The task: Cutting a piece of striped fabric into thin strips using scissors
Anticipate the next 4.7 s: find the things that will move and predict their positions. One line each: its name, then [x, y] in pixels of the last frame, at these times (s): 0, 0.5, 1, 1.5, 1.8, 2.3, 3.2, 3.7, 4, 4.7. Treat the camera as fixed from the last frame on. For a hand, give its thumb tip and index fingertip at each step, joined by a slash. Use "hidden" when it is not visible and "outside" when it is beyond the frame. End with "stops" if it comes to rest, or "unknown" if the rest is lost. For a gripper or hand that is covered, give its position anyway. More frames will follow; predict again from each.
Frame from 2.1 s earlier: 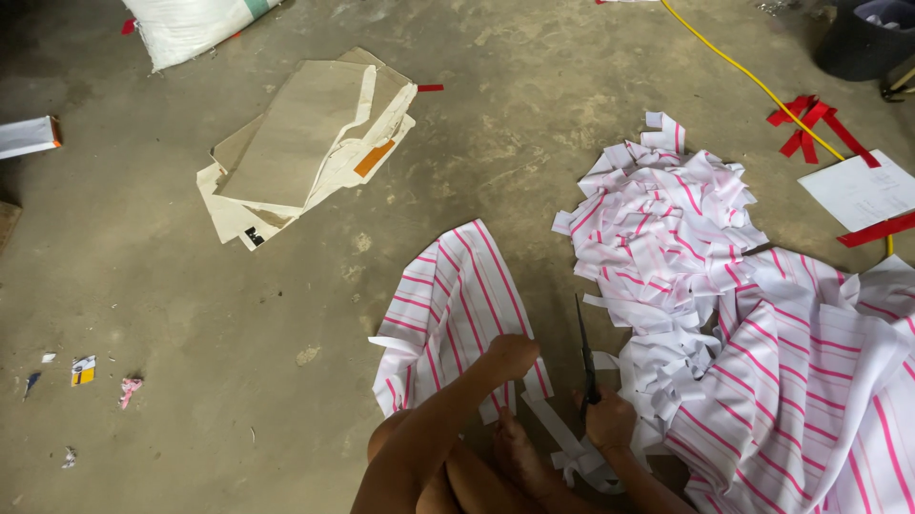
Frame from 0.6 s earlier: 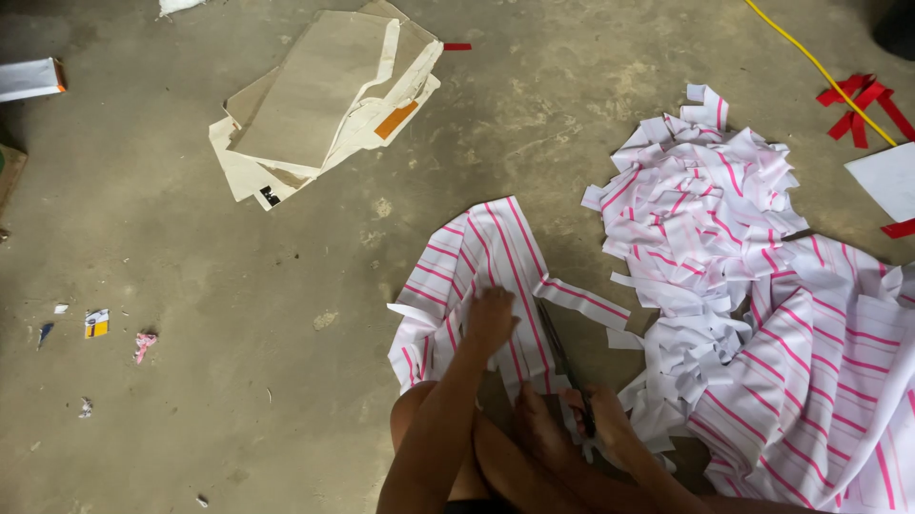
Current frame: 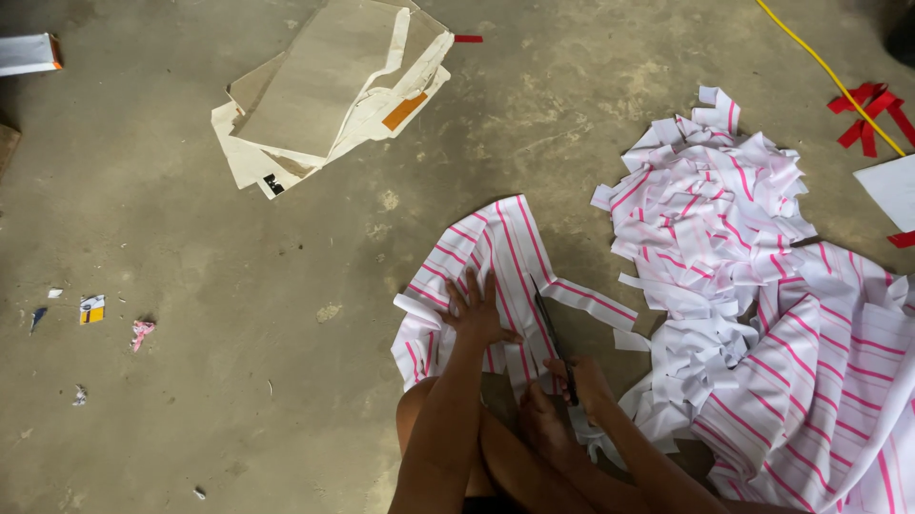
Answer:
black scissors: [556, 346] [555, 346] [549, 329] [543, 309] [540, 294] [535, 280] [598, 273] [573, 273] [666, 281] [576, 276]
pink-striped fabric piece: [479, 291] [479, 291] [479, 291] [479, 291] [479, 291] [479, 291] [479, 286] [477, 289] [488, 317] [492, 314]
left hand: [517, 340]/[490, 273] [521, 343]/[489, 273] [526, 347]/[489, 274] [521, 344]/[489, 273] [524, 344]/[489, 272] [524, 347]/[489, 274] [495, 302]/[497, 308] [499, 303]/[499, 303] [533, 360]/[534, 353] [496, 330]/[468, 280]
right hand: [544, 361]/[556, 377] [542, 362]/[557, 378] [536, 348]/[552, 363] [533, 328]/[546, 344] [528, 310]/[540, 325] [522, 294]/[534, 310] [594, 315]/[609, 316] [602, 310]/[604, 298] [681, 324]/[684, 330] [607, 314]/[612, 306]

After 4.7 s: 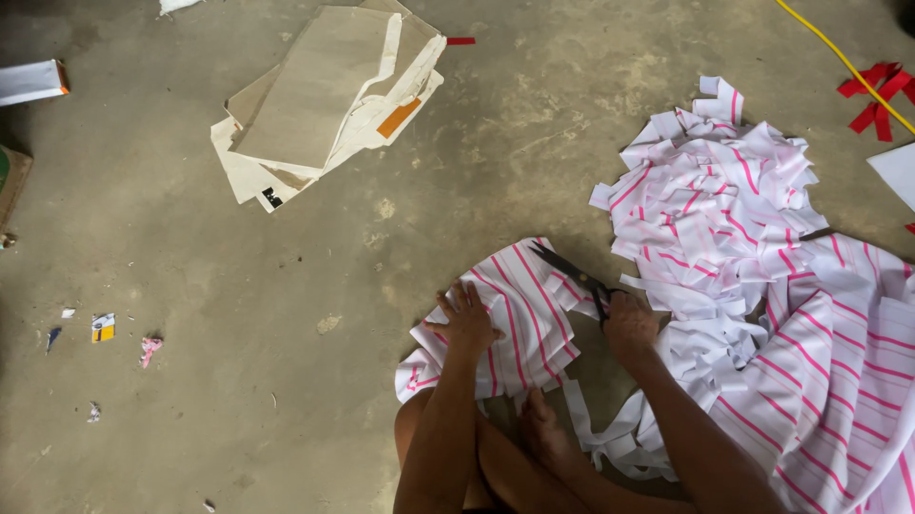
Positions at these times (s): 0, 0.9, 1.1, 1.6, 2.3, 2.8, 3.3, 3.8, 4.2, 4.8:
black scissors: [580, 277] [610, 366] [597, 352] [576, 330] [568, 314] [560, 300] [559, 297] [555, 288] [553, 286] [605, 338]
left hand: [498, 336]/[469, 286] [541, 341]/[505, 279] stops
right hand: [613, 315]/[618, 307] [602, 386]/[627, 404] [588, 372]/[608, 385] [567, 346]/[584, 358] [561, 333]/[576, 345] [554, 319]/[569, 330] [552, 318]/[569, 328] [548, 307]/[565, 318] [549, 306]/[567, 317] [602, 367]/[623, 381]

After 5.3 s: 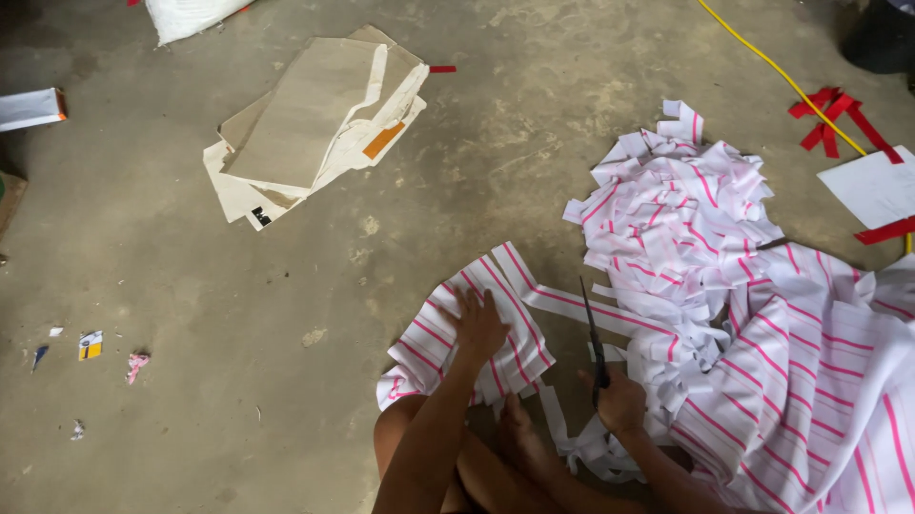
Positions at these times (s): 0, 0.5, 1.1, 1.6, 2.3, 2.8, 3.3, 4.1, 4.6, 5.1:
black scissors: [596, 346] [602, 345] [600, 343] [599, 348] [596, 348] [597, 346] [598, 348] [591, 357] [563, 389] [540, 359]
pink-striped fabric piece: [469, 333] [469, 333] [469, 333] [469, 333] [472, 329] [462, 263] [467, 266] [464, 273] stops
pink-striped fabric strip: [583, 307] [583, 312] [582, 297] [656, 160] hidden hidden hidden hidden hidden hidden
left hand: [510, 327]/[486, 290] [545, 319]/[553, 314] [526, 281]/[524, 281] [655, 225]/[673, 190] [461, 255]/[460, 253] [525, 328]/[534, 303] [519, 328]/[524, 300] [512, 341]/[517, 338] [513, 337]/[480, 285] [513, 345]/[487, 287]
right hand: [580, 371]/[597, 381] [584, 370]/[601, 379] [582, 369]/[598, 380] [579, 373]/[598, 384] [582, 373]/[597, 384] [582, 374]/[599, 380] [583, 375]/[596, 384] [574, 380]/[596, 403] [554, 406]/[571, 418] [531, 375]/[542, 392]

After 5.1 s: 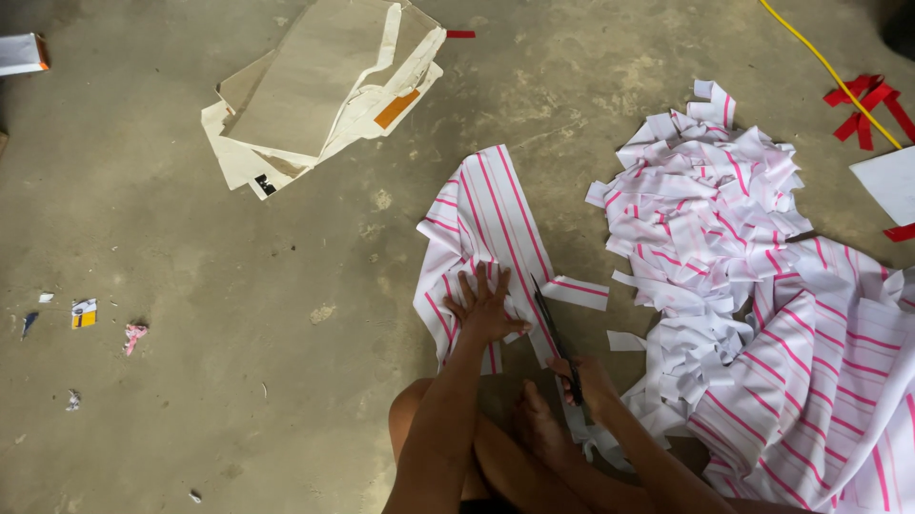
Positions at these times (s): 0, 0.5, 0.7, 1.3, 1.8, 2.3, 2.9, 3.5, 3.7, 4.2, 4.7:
black scissors: [559, 344] [555, 343] [555, 343] [548, 322] [544, 308] [539, 294] [533, 278] [526, 262] [523, 251] [546, 280] [562, 263]
left hand: [531, 329]/[505, 268] [533, 330]/[502, 266] [532, 330]/[501, 266] [527, 333]/[501, 268] [528, 334]/[502, 267] [529, 332]/[502, 268] [529, 332]/[502, 268] [530, 332]/[502, 266] [530, 332]/[502, 266] [529, 333]/[502, 267] [508, 294]/[499, 250]
right hand: [549, 360]/[560, 378] [540, 362]/[557, 377] [542, 365]/[558, 380] [537, 340]/[550, 355] [530, 327]/[547, 343] [526, 314]/[540, 326] [521, 299]/[533, 311] [517, 284]/[527, 297] [513, 269]/[524, 285] [539, 310]/[557, 325] [586, 302]/[591, 287]

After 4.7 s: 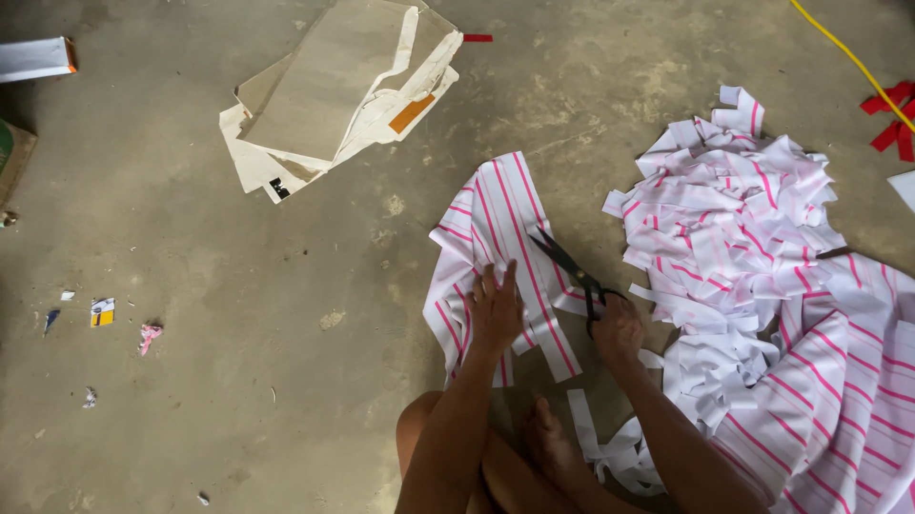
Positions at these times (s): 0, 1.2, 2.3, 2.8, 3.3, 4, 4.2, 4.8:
black scissors: [578, 274] [608, 378] [573, 347] [571, 350] [571, 349] [563, 325] [564, 326] [556, 307]
pink-striped fabric piece: [495, 264] [506, 317] stops
left hand: [521, 306]/[513, 260] [552, 349]/[553, 353] [537, 356]/[509, 282] stops
right hand: [602, 315]/[607, 300] [597, 403]/[608, 422] [556, 362]/[577, 381] [555, 368]/[573, 384] [556, 365]/[575, 383] [552, 348]/[568, 361] [555, 350]/[572, 360] [551, 330]/[565, 341]

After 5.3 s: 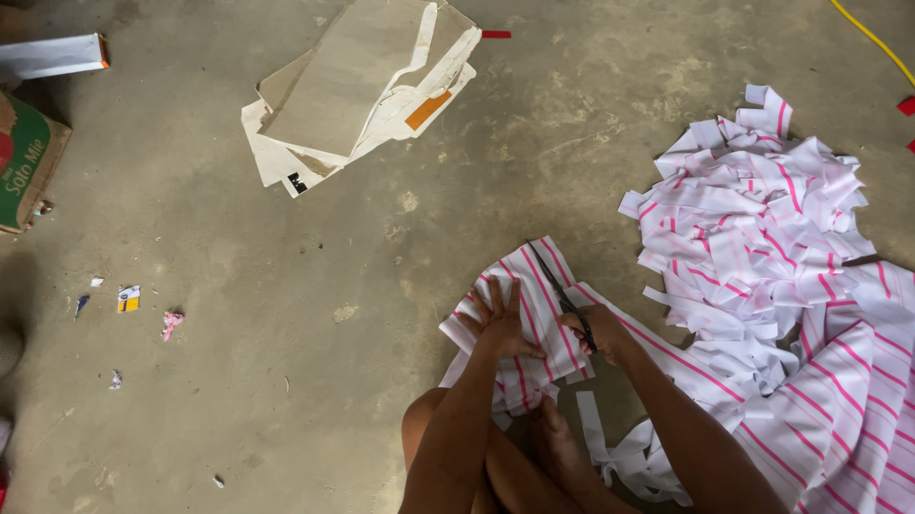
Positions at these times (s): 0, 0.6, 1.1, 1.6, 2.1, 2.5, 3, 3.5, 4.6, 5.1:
black scissors: [565, 300] [567, 292] [618, 371] [603, 370] [602, 369] [603, 370] [623, 356] [628, 356] [631, 355] [653, 328]
pink-striped fabric piece: [509, 321] [509, 321] [509, 321] [509, 321] [509, 321] [509, 321] [512, 329] [521, 296] [516, 297] [522, 319]
pink-striped fabric strip: [648, 338] [648, 338] [648, 338] [648, 338] [641, 331] [686, 280] [673, 262] stops
left hand: [546, 362]/[513, 281] [547, 364]/[514, 282] [544, 363]/[515, 283] [570, 299]/[564, 273] [626, 295]/[624, 286] [632, 284]/[645, 276] [521, 273]/[523, 263] [564, 364]/[576, 353] [521, 366]/[524, 369] [559, 353]/[554, 303]
right hand: [559, 319]/[572, 331] [561, 315]/[571, 324] [620, 395]/[633, 404] [622, 406]/[625, 405] [610, 403]/[619, 398] [607, 402]/[621, 402] [612, 388]/[628, 395] [614, 387]/[628, 396] [616, 382]/[629, 386] [631, 360]/[647, 373]

